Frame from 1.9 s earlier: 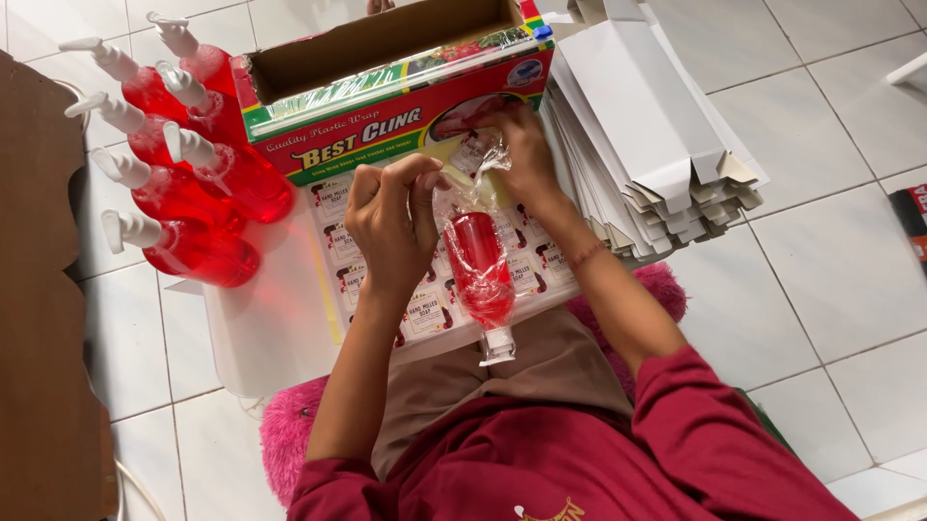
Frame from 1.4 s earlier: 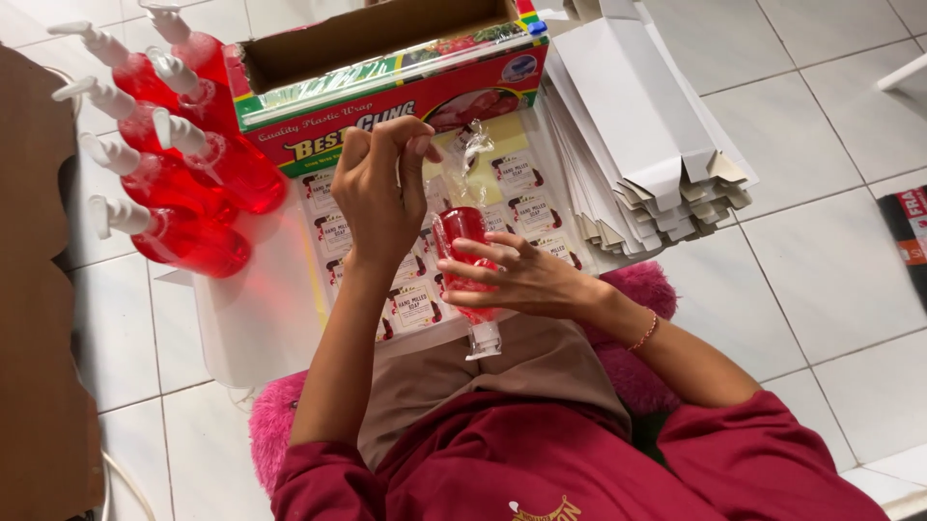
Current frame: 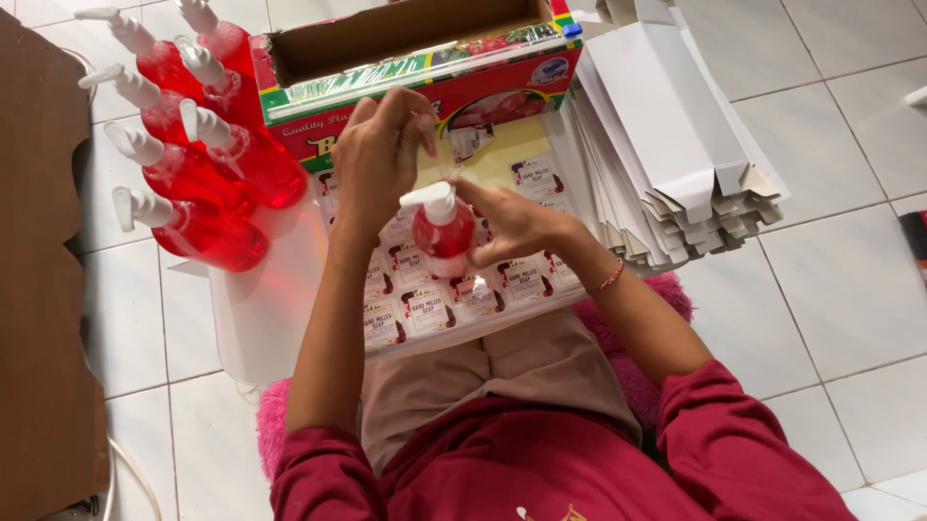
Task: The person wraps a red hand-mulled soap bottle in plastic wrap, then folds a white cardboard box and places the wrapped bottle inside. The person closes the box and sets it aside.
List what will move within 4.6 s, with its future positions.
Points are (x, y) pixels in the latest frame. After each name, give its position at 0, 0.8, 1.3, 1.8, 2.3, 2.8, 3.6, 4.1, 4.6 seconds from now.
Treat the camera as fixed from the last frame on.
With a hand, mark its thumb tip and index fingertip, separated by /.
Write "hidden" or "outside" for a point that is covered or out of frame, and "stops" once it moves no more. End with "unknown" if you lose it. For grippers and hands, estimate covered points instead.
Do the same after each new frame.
piece of clear plastic wrap: (435, 159) (439, 174) (434, 170) (442, 173) (447, 178) (471, 194) (467, 199) (469, 191) (475, 185)
left hand: (422, 116)/(428, 114) (419, 131)/(418, 136) (397, 141)/(396, 146) (450, 193)/(443, 189) (451, 202)/(463, 204) (450, 207)/(459, 207) (442, 210)/(455, 224) (442, 215)/(451, 186) (450, 215)/(445, 172)
right hand: (477, 259)/(443, 197) (458, 188)/(466, 184) (460, 157)/(467, 168) (460, 147)/(462, 155) (467, 155)/(469, 154) (486, 170)/(488, 165) (482, 157)/(483, 167) (491, 182)/(493, 169) (515, 178)/(513, 181)

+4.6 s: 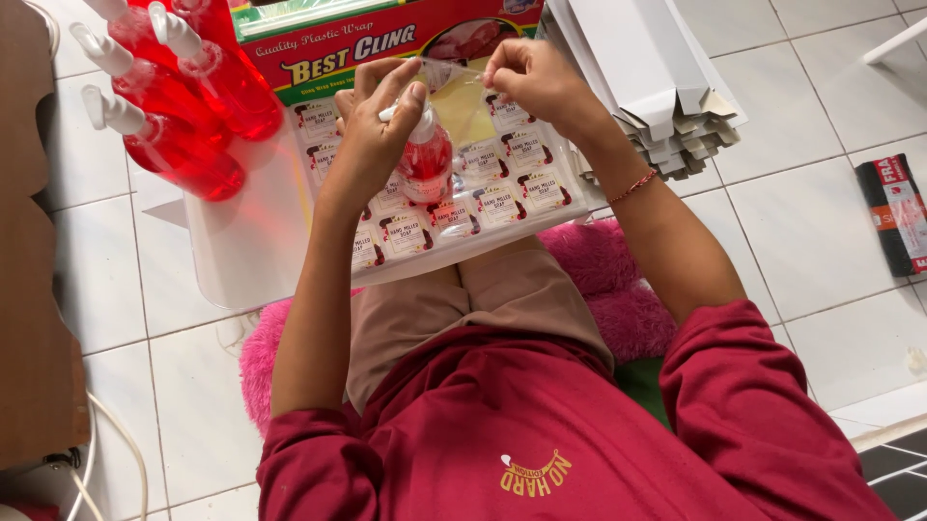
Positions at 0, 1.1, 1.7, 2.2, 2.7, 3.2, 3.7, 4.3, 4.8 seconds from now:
piece of clear plastic wrap: (450, 81) (431, 98) (430, 99) (405, 99) (405, 102) (405, 100) (413, 120) (420, 142) (429, 144)
left hand: (424, 93)/(420, 66) (437, 98)/(414, 88) (423, 80)/(417, 61) (398, 124)/(384, 70) (401, 116)/(392, 113) (408, 74)/(396, 73) (403, 77)/(404, 72) (393, 121)/(405, 111) (452, 128)/(411, 117)
right hand: (490, 81)/(488, 85) (433, 79)/(443, 78) (416, 90)/(431, 92) (413, 102)/(421, 93) (413, 105)/(418, 99) (412, 102)/(415, 103) (405, 96)/(403, 100) (414, 95)/(419, 108) (422, 88)/(427, 90)

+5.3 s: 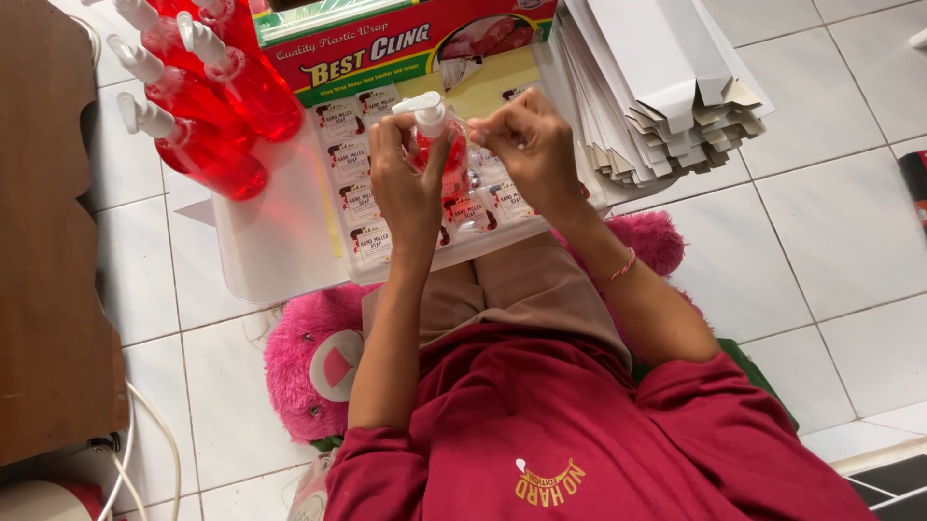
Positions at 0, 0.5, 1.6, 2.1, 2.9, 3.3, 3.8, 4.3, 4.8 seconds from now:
piece of clear plastic wrap: (461, 142) (448, 157) hidden (461, 173) (459, 179) (449, 172) (456, 174) (455, 180) (442, 176)
left hand: (452, 129)/(420, 129) (447, 134)/(418, 116) (429, 167)/(419, 154) (459, 160)/(422, 127) (467, 156)/(419, 115) (473, 158)/(420, 125) (469, 164)/(419, 134) (459, 159)/(415, 137) (458, 181)/(415, 130)
right hand: (475, 130)/(484, 137) (449, 175)/(442, 167) (406, 122)/(375, 128) (478, 164)/(485, 160) (451, 209)/(460, 212) (427, 222)/(431, 208) (465, 173)/(469, 159) (460, 187)/(462, 187) (443, 232)/(451, 192)

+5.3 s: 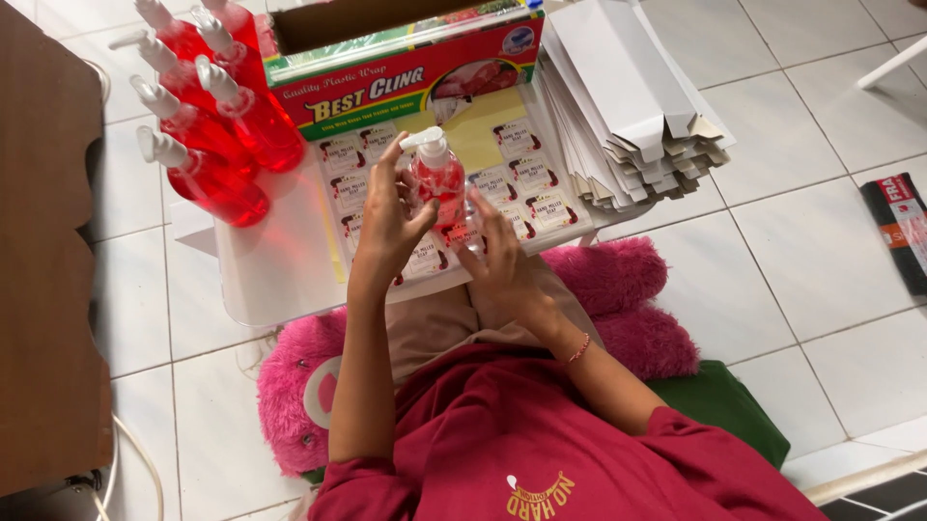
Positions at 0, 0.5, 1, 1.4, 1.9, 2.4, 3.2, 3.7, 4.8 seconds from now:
left hand: (435, 204)/(403, 137) (422, 190)/(405, 194) (472, 214)/(460, 222) (500, 186)/(489, 194) (504, 199)/(478, 163) (506, 190)/(461, 156) (509, 173)/(518, 142) (418, 206)/(405, 178) (408, 207)/(408, 208)
right hand: (452, 242)/(472, 192) (427, 207)/(453, 128) (421, 219)/(453, 136) (418, 203)/(448, 144) (443, 211)/(464, 161) (530, 228)/(542, 190) (458, 164)/(453, 144) (455, 193)/(451, 138) (413, 162)/(425, 147)

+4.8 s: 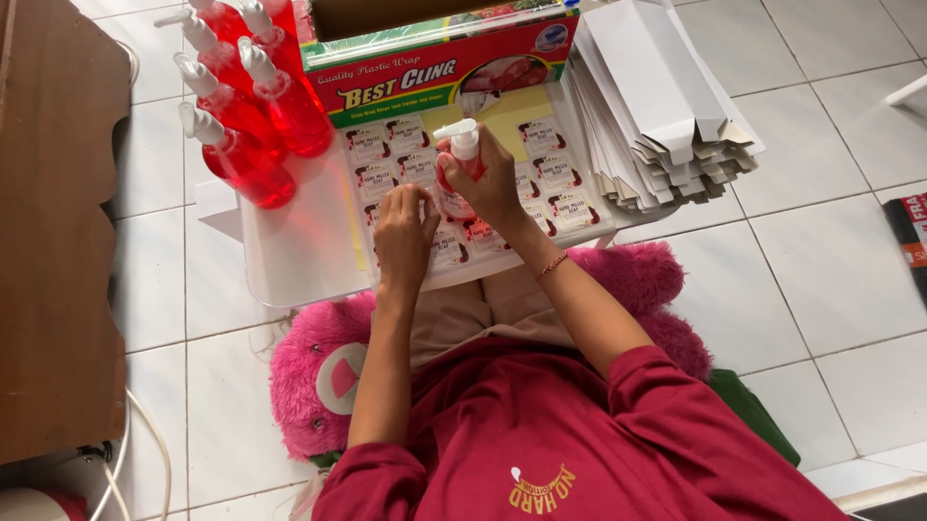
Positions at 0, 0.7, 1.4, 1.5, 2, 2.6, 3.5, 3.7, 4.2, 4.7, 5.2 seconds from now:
red soap pump bottle: (461, 171) (468, 172) (465, 172) (465, 165) (461, 170) (468, 167) (559, 134) (561, 133) (558, 134) stops
piece of clear plastic wrap: (455, 188) (462, 187) (464, 180) (464, 173) (460, 177) (467, 176) (554, 143) (556, 142) (553, 142) stops
left hand: (428, 202)/(428, 203) (458, 219)/(454, 201) (431, 155)/(450, 136) (432, 153)/(454, 138) (427, 164)/(455, 156) (432, 168)/(454, 146) (483, 140)/(484, 125) (485, 128)/(483, 105) (444, 115)/(454, 115) (468, 115)/(450, 82) (504, 135)/(468, 110)
right hand: (436, 157)/(449, 142) (445, 156)/(454, 143) (501, 151)/(462, 141) (504, 147)/(462, 137) (489, 140)/(467, 142) (509, 144)/(502, 130) (618, 94)/(567, 108) (612, 92)/(566, 98) (604, 92)/(558, 94) (591, 108)/(559, 91) (599, 95)/(562, 93)

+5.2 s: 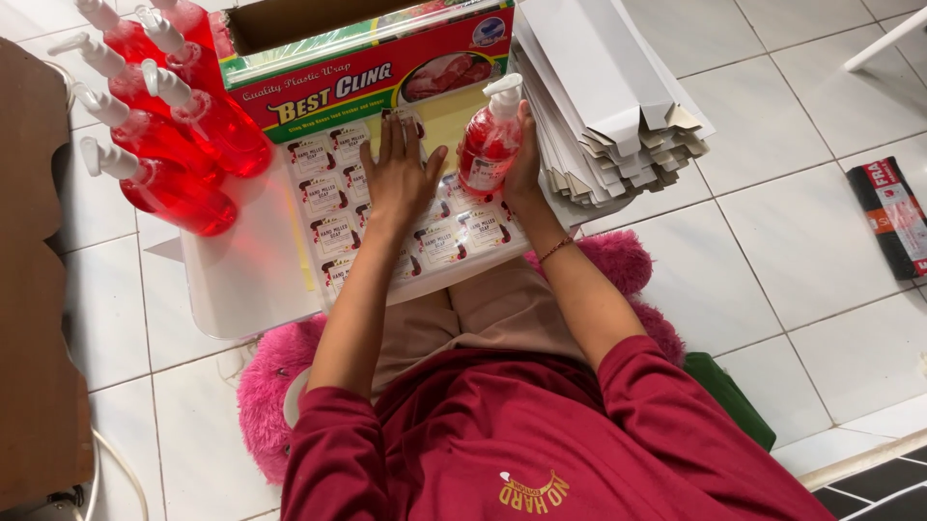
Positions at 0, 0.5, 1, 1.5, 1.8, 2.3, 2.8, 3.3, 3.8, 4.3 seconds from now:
red soap pump bottle: (491, 145) (480, 152) (478, 156) (477, 156) (478, 155) (483, 142) (444, 114) (437, 119) (427, 124) (427, 124)
piece of clear plastic wrap: (488, 153) (479, 161) (478, 165) (476, 165) (477, 164) (482, 151) (444, 123) (439, 129) (429, 133) (429, 133)
white soap label sticker: (410, 127) hidden hidden hidden (389, 132) stops
flat white cardboard box: (600, 64) (600, 64) (600, 64) (600, 64) (600, 64) (600, 64) (600, 64) (574, 60) (595, 39) (556, 85)
left hand: (446, 148)/(410, 123) (445, 132)/(415, 115) (433, 131)/(403, 115) (429, 133)/(382, 120) (441, 162)/(408, 138) (507, 190)/(462, 122) (468, 159)/(426, 100) (456, 153)/(397, 117) (471, 189)/(434, 155) (512, 161)/(502, 141)
right hand: (536, 103)/(501, 102) (527, 117)/(502, 113) (523, 120)/(500, 114) (519, 121)/(503, 110) (534, 119)/(497, 119) (515, 111)/(496, 112) (530, 67)/(584, 12) (547, 109)/(608, 19) (569, 86)/outside (571, 125)/(619, 24)

